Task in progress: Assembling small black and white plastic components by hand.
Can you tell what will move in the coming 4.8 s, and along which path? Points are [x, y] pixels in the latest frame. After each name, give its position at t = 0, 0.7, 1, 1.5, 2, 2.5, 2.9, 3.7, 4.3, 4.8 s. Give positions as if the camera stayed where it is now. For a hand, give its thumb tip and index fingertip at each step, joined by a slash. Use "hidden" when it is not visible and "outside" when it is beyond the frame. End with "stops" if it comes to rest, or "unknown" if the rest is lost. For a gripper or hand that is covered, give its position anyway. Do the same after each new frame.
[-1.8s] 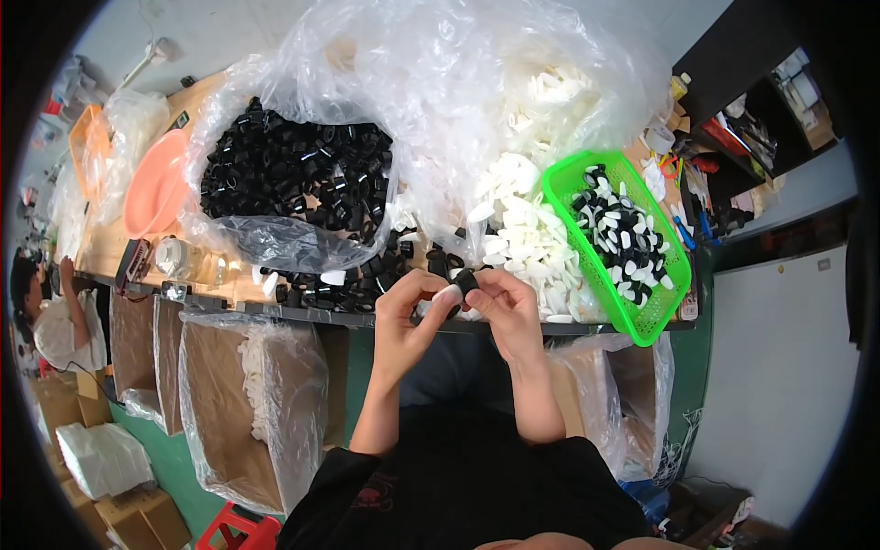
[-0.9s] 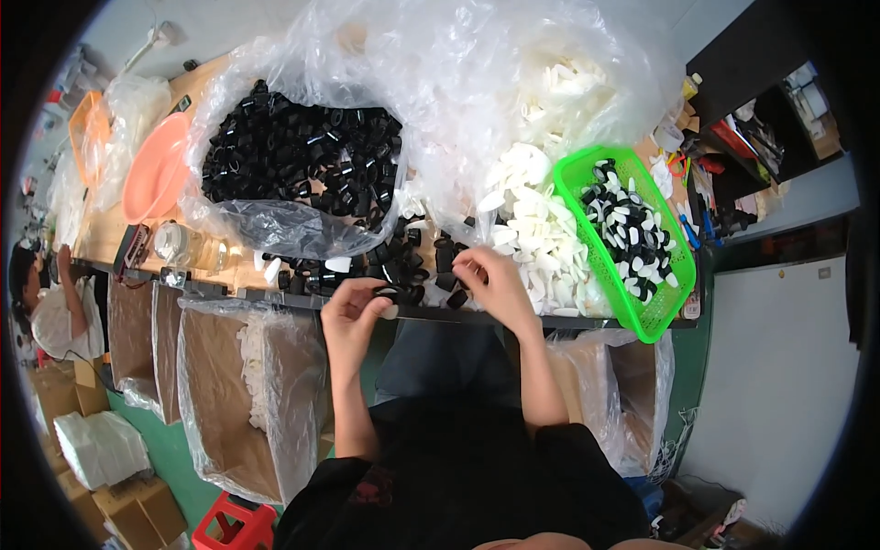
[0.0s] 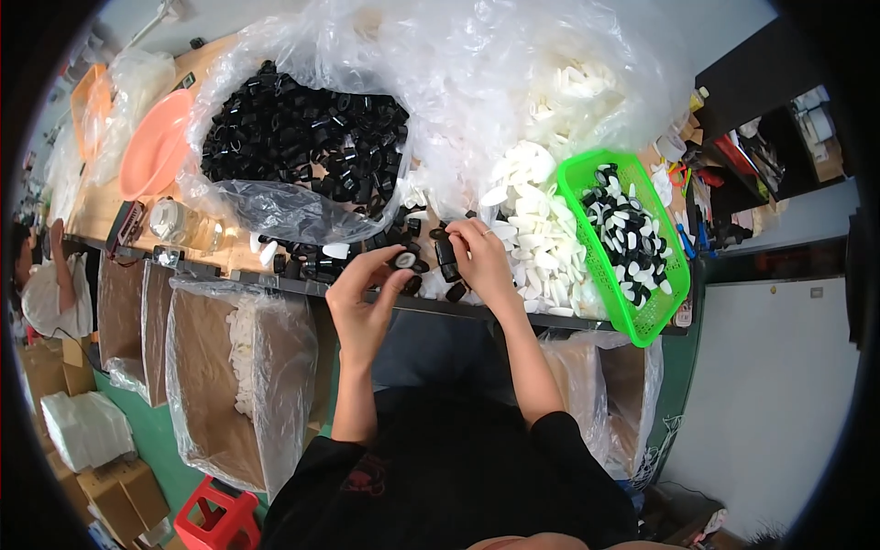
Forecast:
black cap with white tip: [403, 260] [423, 270] [452, 283] [455, 284] [461, 279] [457, 280] [435, 285] [436, 275] [459, 280] [514, 276]
left hand: [406, 274]/[397, 250] [422, 283]/[414, 257] [451, 294]/[445, 268] [456, 298]/[452, 269] [458, 295]/[458, 267] [457, 298]/[455, 267] [435, 299]/[433, 272] [429, 281]/[429, 260] [445, 289]/[453, 274] [436, 259]/[445, 244]
right hand: [455, 237]/[449, 233] [467, 254]/[469, 246] [476, 290]/[480, 284] [467, 294]/[470, 289] [475, 289]/[469, 285] [473, 287]/[465, 283] [469, 281]/[451, 279] [452, 284]/[446, 274] [455, 294]/[456, 278] [529, 285]/[530, 275]

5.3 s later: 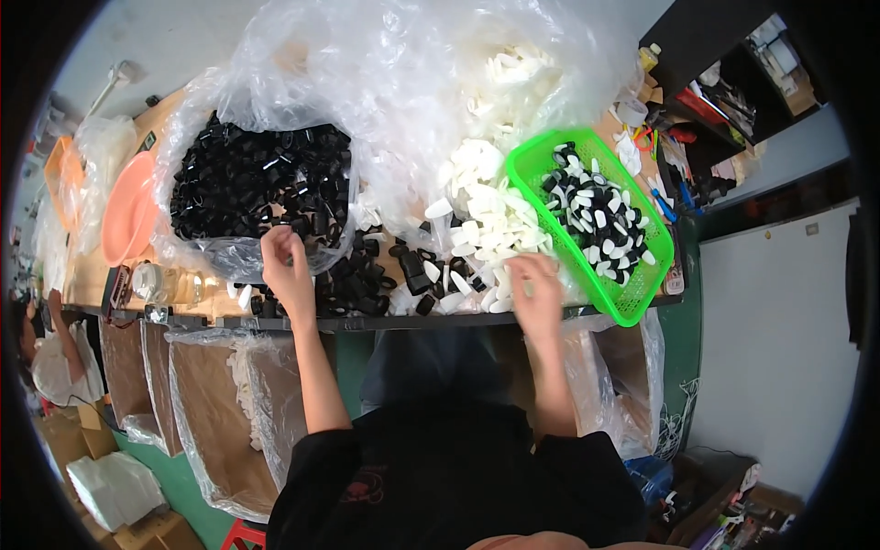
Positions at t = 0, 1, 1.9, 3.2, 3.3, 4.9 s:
black plastic cap: hidden [411, 290] [415, 292] [437, 287] [437, 287] [407, 306]
left hand: [295, 237]/[291, 227] [412, 303]/[410, 278] [408, 298]/[412, 276] [411, 304]/[408, 309] [407, 303]/[405, 307] [403, 314]/[401, 295]
right hand: [512, 271]/[512, 259] [427, 298]/[432, 287] [423, 304]/[432, 287] [436, 301]/[442, 287] [435, 302]/[440, 289] [416, 309]/[416, 291]

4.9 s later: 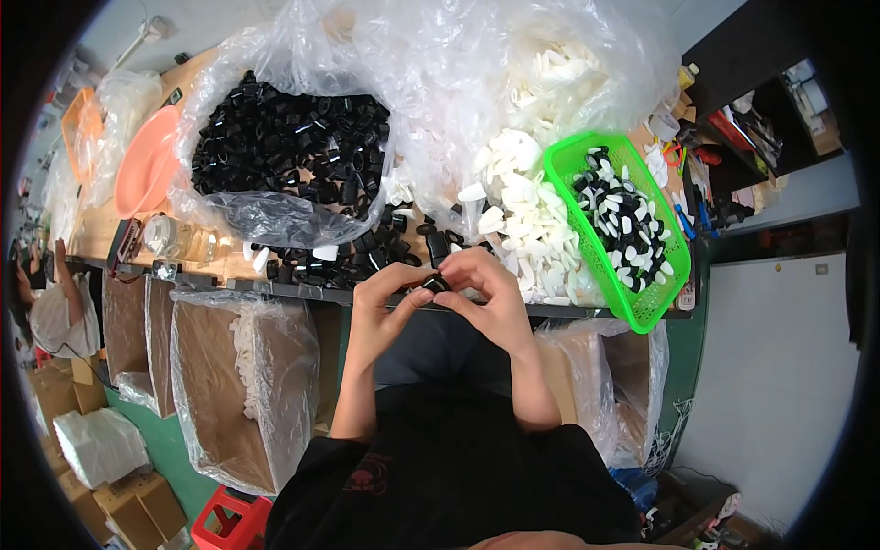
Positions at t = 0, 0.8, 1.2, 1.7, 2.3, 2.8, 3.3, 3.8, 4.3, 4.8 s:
black plastic cap: [435, 285] [385, 266] [404, 264] [411, 267] [436, 276] [408, 268] [404, 263] [399, 262] [403, 266] [430, 274]
left hand: [429, 292]/[429, 273] [381, 279]/[374, 254] [401, 279]/[397, 254] [409, 281]/[409, 255] [429, 290]/[434, 260] [402, 280]/[406, 253] [400, 277]/[405, 247] [394, 277]/[393, 249] [403, 285]/[397, 270] [416, 294]/[414, 274]
right hand: [444, 289]/[446, 271] [460, 207]/[456, 198] [438, 225]/[436, 217] [461, 240]/[459, 231] [449, 281]/[444, 276] [488, 212]/[484, 207] [458, 189]/[457, 183] [431, 240]/[428, 223] [417, 265]/[420, 257] [439, 280]/[442, 267]

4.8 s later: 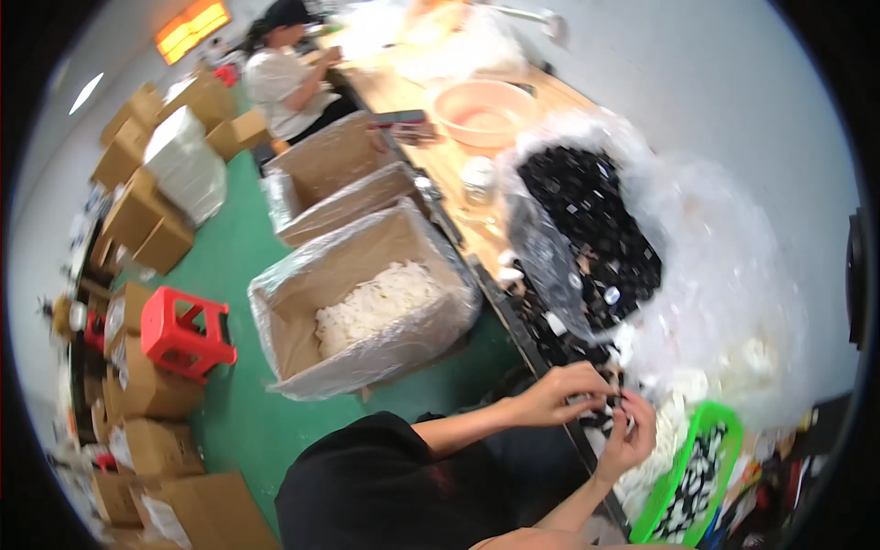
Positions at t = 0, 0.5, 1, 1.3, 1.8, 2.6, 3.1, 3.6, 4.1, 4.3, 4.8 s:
black plastic cap: [615, 400] [612, 412] [619, 415] [619, 415] [619, 415] [618, 416] [592, 385] [600, 380] [613, 405] [612, 408] [662, 452]
left hand: [596, 403]/[610, 392] [593, 406]/[611, 401] [607, 409]/[622, 404] [608, 406]/[621, 404] [608, 409]/[621, 404] [606, 423]/[622, 407] [581, 394]/[595, 379] [592, 388]/[608, 374] [606, 404]/[619, 397] [604, 407]/[615, 402] [592, 337]/[609, 333]
right hand: [615, 408]/[623, 403] [602, 415]/[633, 417] [610, 422]/[629, 421] [608, 422]/[626, 422] [611, 422]/[627, 422] [608, 422]/[635, 419] [648, 413]/[651, 411] [644, 371]/[646, 365] [610, 409]/[622, 400] [607, 411]/[616, 404] [661, 463]/[672, 454]

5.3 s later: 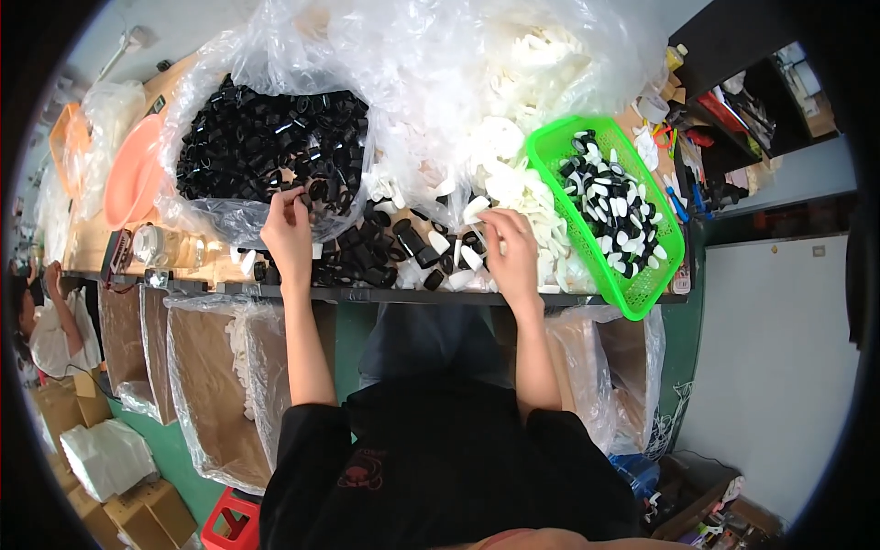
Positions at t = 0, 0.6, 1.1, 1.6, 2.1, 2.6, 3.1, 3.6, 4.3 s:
black plastic cap: [303, 199] [382, 237] [411, 248] [419, 255] [421, 257] [444, 251] [462, 249] [456, 259] [447, 275]
white plastic tip: hidden [428, 238] [427, 256] [437, 257] [439, 261] [428, 259] [445, 262] [434, 266] hidden
left hand: [296, 201]/[299, 192] [368, 235]/[385, 219] [401, 255]/[405, 229] [410, 257]/[419, 236] [413, 258]/[415, 235] [415, 261]/[410, 242] [436, 271]/[432, 275] [441, 269]/[434, 272] [440, 282]/[438, 268]
right hand: [490, 226]/[482, 212] [438, 244]/[441, 229] [430, 266]/[434, 242] [435, 266]/[435, 242] [427, 269]/[440, 234] [439, 269]/[462, 250] [459, 262]/[464, 244] [457, 273]/[457, 257] [446, 289]/[454, 270]

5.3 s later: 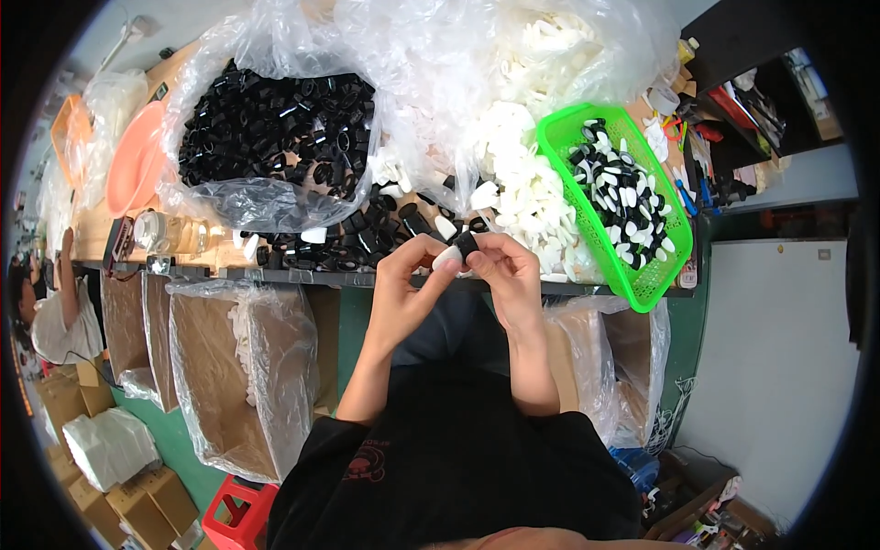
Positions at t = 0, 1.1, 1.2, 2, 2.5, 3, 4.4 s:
black plastic cap: [466, 245] [369, 252] [364, 253] [421, 245] [430, 247] [444, 255] [407, 238]
white plastic tip: [447, 258] [373, 267] [372, 269] [393, 265] [409, 262] [425, 266] hidden
left hand: [447, 257]/[450, 263] [369, 257]/[368, 238] [367, 257]/[362, 239] [419, 259]/[417, 232] [430, 261]/[431, 232] [441, 270]/[445, 238] [405, 251]/[404, 227]
right hand: [470, 258]/[466, 244] [453, 216]/[455, 213] [469, 222]/[471, 219] [424, 253]/[416, 237] [472, 245]/[484, 233] [459, 258]/[461, 255] [443, 164]/[445, 161]

